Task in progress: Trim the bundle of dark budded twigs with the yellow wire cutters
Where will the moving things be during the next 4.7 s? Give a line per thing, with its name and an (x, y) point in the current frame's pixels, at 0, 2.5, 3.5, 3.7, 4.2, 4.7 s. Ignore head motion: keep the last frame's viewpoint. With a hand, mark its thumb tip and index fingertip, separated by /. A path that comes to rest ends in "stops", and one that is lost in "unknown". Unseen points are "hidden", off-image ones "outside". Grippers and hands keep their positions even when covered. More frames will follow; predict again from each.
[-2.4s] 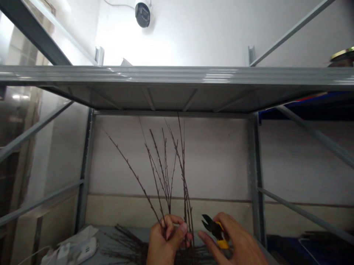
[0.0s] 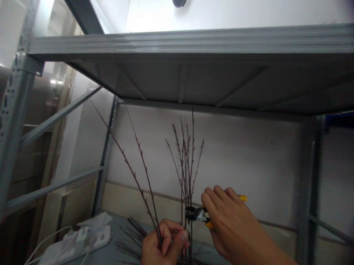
yellow wire cutters: (207, 216) (267, 212) (263, 220) (259, 220) (257, 214) (262, 199)
bundle of dark budded twigs: hidden (231, 219) (224, 219) (222, 217) (226, 221) (247, 237)
right hand: (215, 221)/(203, 209) (242, 204)/(241, 209) (285, 230)/(263, 220) (275, 226)/(257, 220) (235, 206)/(232, 212) (241, 197)/(242, 201)

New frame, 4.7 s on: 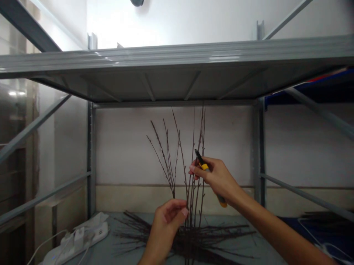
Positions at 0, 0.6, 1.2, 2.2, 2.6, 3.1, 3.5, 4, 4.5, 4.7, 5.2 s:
yellow wire cutters: (204, 166) (211, 164) (213, 164) (212, 163) (210, 164) (209, 164) (209, 160) (208, 165) (205, 167) (204, 168) (207, 171)
bundle of dark budded twigs: (194, 193) (194, 194) (192, 203) (196, 189) (195, 186) (193, 183) (195, 179) (200, 179) (200, 182) (199, 182) (195, 184)
left hand: (187, 208)/(186, 203) (186, 210)/(186, 209) (185, 218)/(178, 221) (187, 199)/(177, 205) (191, 196)/(181, 198) (190, 184)/(176, 191) (194, 173)/(182, 178) (195, 176)/(179, 183) (201, 179)/(184, 182) (196, 176)/(181, 182) (191, 175)/(175, 184)
right hand: (192, 168)/(193, 171) (198, 164)/(199, 167) (200, 163)/(200, 165) (199, 162)/(200, 164) (197, 163)/(198, 166) (196, 163)/(197, 167) (195, 159)/(196, 162) (195, 163)/(195, 165) (194, 165)/(193, 167) (195, 166)/(194, 163) (211, 174)/(206, 172)

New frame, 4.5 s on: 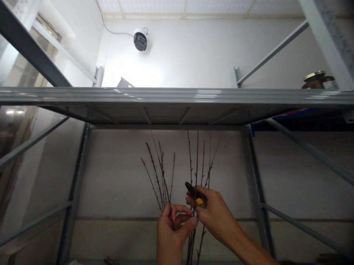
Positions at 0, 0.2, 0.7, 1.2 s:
yellow wire cutters: (199, 199) (199, 200) (202, 204) (200, 207)
left hand: (196, 216)/(178, 219) (190, 212)/(174, 218) (185, 210)/(168, 221) (186, 213)/(167, 224)
right hand: (188, 197)/(187, 199) (189, 197)/(189, 193) (206, 207)/(201, 205) (207, 208)/(199, 207)

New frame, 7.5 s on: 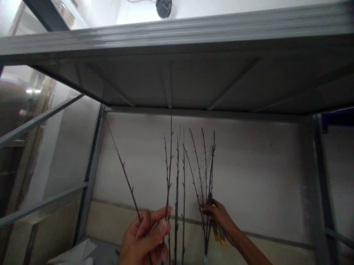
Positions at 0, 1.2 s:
bundle of dark budded twigs: (170, 217) (182, 235)
left hand: (169, 222)/(143, 238) (183, 231)/(157, 244)
right hand: (203, 202)/(202, 203) (207, 215)/(213, 220)

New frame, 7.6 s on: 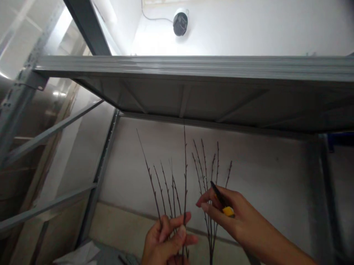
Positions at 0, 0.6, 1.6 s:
yellow wire cutters: (227, 209) outside outside
bundle of dark budded twigs: (174, 217) outside (255, 255)
left hand: (187, 222)/(168, 239) (246, 232)/(221, 243) (271, 237)/(247, 247)
right hand: (203, 200)/(202, 206) outside outside

